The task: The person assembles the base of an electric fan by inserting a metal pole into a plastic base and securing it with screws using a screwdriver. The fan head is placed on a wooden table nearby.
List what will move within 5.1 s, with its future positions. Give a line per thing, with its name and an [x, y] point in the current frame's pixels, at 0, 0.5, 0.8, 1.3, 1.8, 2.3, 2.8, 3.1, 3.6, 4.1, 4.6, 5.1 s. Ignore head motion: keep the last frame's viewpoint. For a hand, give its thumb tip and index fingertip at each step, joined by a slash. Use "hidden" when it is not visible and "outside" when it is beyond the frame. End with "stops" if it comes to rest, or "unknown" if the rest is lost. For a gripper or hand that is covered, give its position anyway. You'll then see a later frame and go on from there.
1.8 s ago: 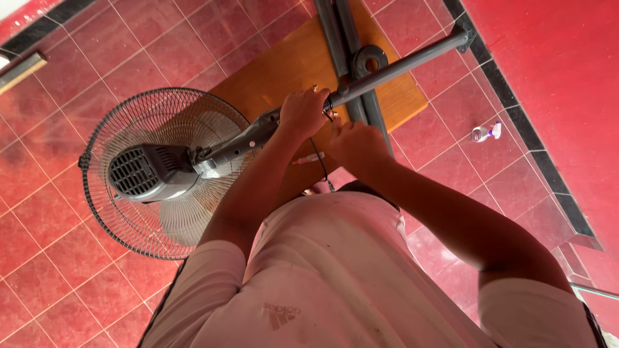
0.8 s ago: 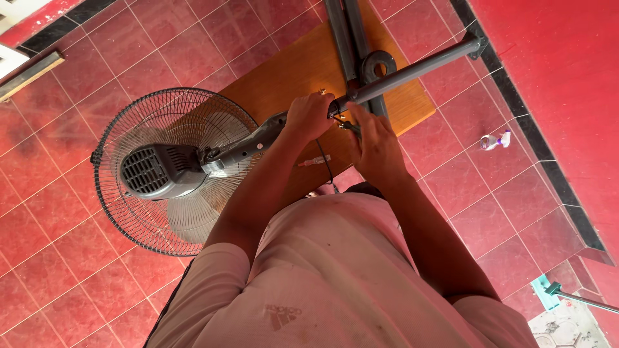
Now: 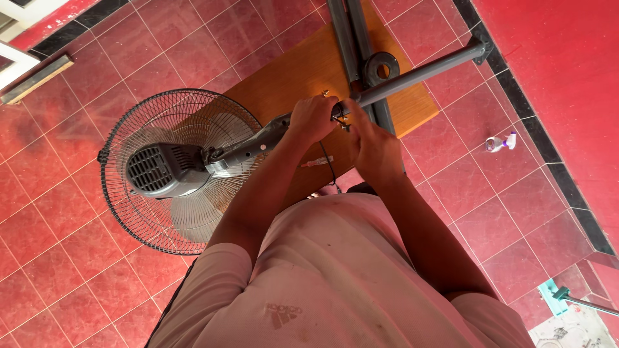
black-handled screwdriver: [347, 127] [352, 130] [348, 127] [353, 132] [346, 126] [348, 129] [355, 137] [353, 133] [370, 122] [342, 126] stops
left hand: [333, 122]/[332, 108] [333, 123]/[333, 110] [335, 123]/[334, 107] [333, 123]/[333, 107] [333, 123]/[333, 108] [333, 122]/[335, 106] [333, 124]/[334, 106] [331, 123]/[333, 109] [333, 122]/[333, 107] [328, 128]/[333, 94] stops
right hand: [351, 127]/[349, 97] [357, 123]/[363, 122] [350, 128]/[356, 109] [351, 134]/[352, 102] [347, 129]/[346, 103] [356, 131]/[363, 100] [351, 136]/[358, 104] [349, 136]/[357, 110] [363, 125]/[367, 119] [332, 126]/[340, 126] [335, 133]/[338, 127] [335, 128]/[344, 128]

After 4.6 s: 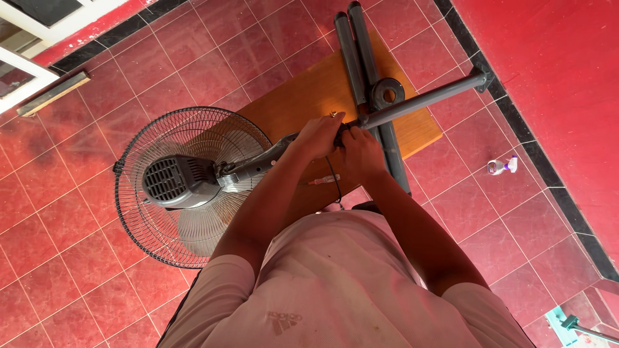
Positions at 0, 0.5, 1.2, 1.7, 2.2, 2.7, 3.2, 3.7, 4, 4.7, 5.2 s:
electric fan head with wire cage: [203, 181] [203, 182] [202, 182] [203, 183] [203, 181] [203, 181] [202, 179] [201, 176] [197, 175] [194, 168] [195, 167]
black-handled screwdriver: [348, 142] [347, 141] [346, 142] [347, 142] [345, 144] [342, 149] [369, 161] [362, 163] [357, 166] [395, 123] [398, 122]
left hand: [332, 145]/[342, 112] [333, 145]/[341, 115] [333, 146]/[341, 117] [333, 144]/[341, 117] [333, 145]/[342, 116] [331, 145]/[343, 117] [336, 145]/[344, 126] [343, 144]/[342, 132] [350, 140]/[342, 128] stops
right hand: [342, 148]/[345, 143] [342, 144]/[351, 144] [340, 146]/[348, 141] [339, 143]/[348, 144] [340, 145]/[347, 143] [341, 153]/[344, 144] [334, 162]/[339, 160] [331, 159]/[338, 156] [349, 165]/[354, 164] [344, 122]/[359, 124] [345, 127]/[363, 129]

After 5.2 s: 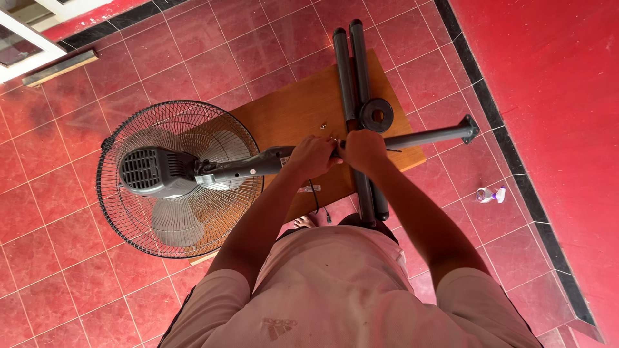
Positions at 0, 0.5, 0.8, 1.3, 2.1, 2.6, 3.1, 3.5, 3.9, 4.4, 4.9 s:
telescopic metal fan pole: [408, 140] [408, 140] [408, 140] [408, 140] [408, 140] [408, 140] [408, 140] [408, 140] [413, 142] [428, 143] [434, 149]
black-handled screwdriver: [389, 149] [376, 147] [367, 146] [353, 145] [355, 146] [362, 151] [359, 165] [356, 174] [393, 161] [441, 144] [448, 135]
right hand: [337, 148]/[354, 151] [345, 156]/[346, 142] [344, 156]/[347, 144] [354, 155]/[345, 122] [344, 154]/[353, 140] [357, 154]/[357, 143] [332, 179]/[322, 174] [354, 171]/[357, 146] [368, 160]/[369, 145] [393, 156]/[397, 145] [404, 158]/[410, 149]

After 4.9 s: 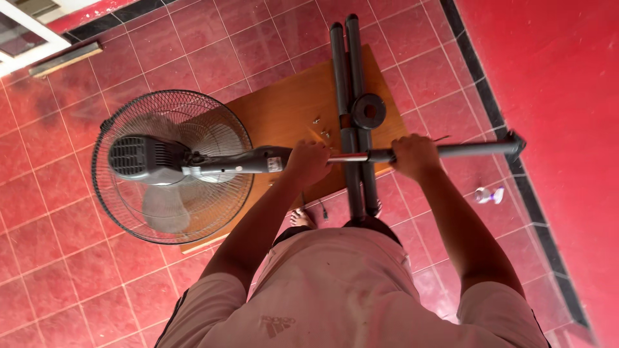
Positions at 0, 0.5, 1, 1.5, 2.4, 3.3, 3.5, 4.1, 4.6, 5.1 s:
electric fan head with wire cage: [174, 162] [158, 170] [170, 172] stops
telescopic metal fan pole: [421, 153] [419, 152] [430, 156] [479, 159] [365, 185] [372, 186] [375, 185] [423, 244] [412, 269] [400, 236]
round black plastic base cover: [368, 111] [368, 111] [368, 111] [368, 111] [368, 111] [372, 105] [380, 111] [462, 246] [465, 337] [424, 339]
black-handled screwdriver: [437, 139] [445, 129] hidden hidden hidden hidden hidden [460, 244] [531, 271] [471, 281]
left hand: [330, 166]/[323, 158] [315, 167]/[313, 159] [317, 173]/[306, 164] [314, 166]/[303, 161] [363, 184]/[364, 164] [376, 176]/[376, 190] [379, 177]/[378, 189] [417, 224]/[420, 225] [417, 243]/[419, 246] [396, 254]/[399, 245]
right hand: [393, 160]/[399, 152] [409, 162]/[413, 152] [424, 170]/[422, 161] [474, 171]/[476, 159] [369, 202]/[378, 195] [363, 130]/[367, 111] [376, 140]/[382, 118] [431, 234]/[427, 202] [453, 287]/[426, 262] [415, 298]/[412, 286]

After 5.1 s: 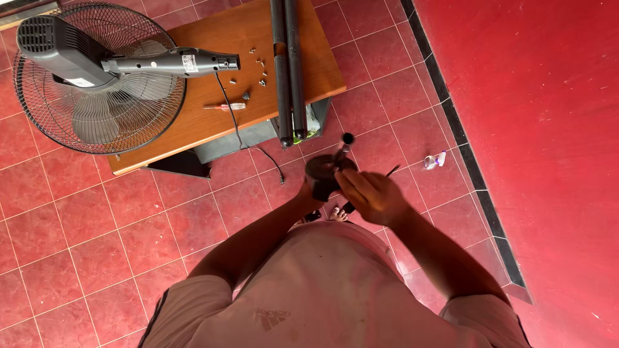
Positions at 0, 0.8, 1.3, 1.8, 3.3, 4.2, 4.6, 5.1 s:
telescopic metal fan pole: [340, 155] [349, 156] [343, 163] [335, 181] [240, 163] [289, 139] [319, 125] [337, 104]
round black plastic base cover: [327, 174] [333, 169] [328, 180] [324, 204] [402, 159] [361, 160] [391, 151] [428, 109]
black-handled screwdriver: [390, 173] [365, 161] [360, 167] [360, 183] [371, 190] [333, 125] [359, 116] [379, 89]
left hand: [336, 177]/[340, 170] [341, 194]/[337, 168] [334, 199]/[321, 158] [331, 204]/[329, 191] [323, 155]/[323, 154] [286, 120]/[294, 114] [210, 94]/[239, 94] [211, 80]/[227, 76]
right hand: [339, 189]/[336, 173] [342, 151]/[349, 151] [338, 157]/[348, 159] [334, 172]/[340, 168] [355, 180]/[370, 156] [296, 144]/[284, 119] [327, 133]/[306, 111] [346, 112]/[320, 91]

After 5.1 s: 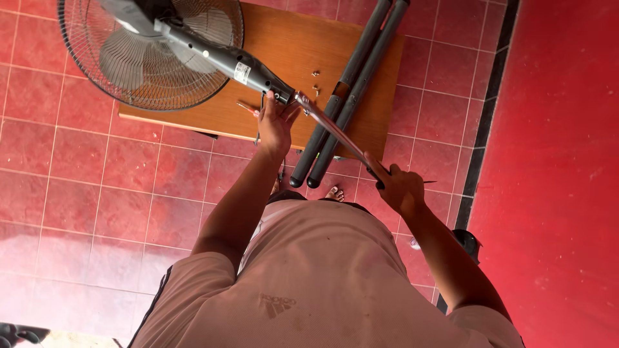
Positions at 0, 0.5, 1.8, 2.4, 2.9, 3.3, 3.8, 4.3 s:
electric fan head with wire cage: [155, 34] [146, 44] [142, 20] [138, 22] [135, 16] [131, 12] [130, 9] [136, 8]
telescopic metal fan pole: [377, 172] [370, 162] [382, 167] [384, 155] [385, 151] [388, 156] [391, 161] [374, 151]
round black plastic base cover: [464, 246] [469, 236] [479, 242] [493, 223] [491, 216] [486, 215] [487, 220] [461, 205]
black-handled screwdriver: [426, 182] [404, 158] [372, 136] [369, 127] [366, 119] [366, 123] [415, 155] [378, 128]
left hand: [267, 93]/[284, 94] [313, 110]/[320, 117] [272, 88]/[275, 75] [276, 90]/[275, 77] [277, 93]/[279, 79] [302, 112]/[297, 99] [298, 114]/[298, 98] [271, 99]/[273, 84]
right hand: [382, 181]/[368, 154] [360, 169]/[349, 135] [327, 134]/[312, 106] [313, 123]/[313, 103] [312, 119]/[311, 97] [311, 123]/[312, 99] [365, 148]/[371, 141] [326, 130]/[335, 124]

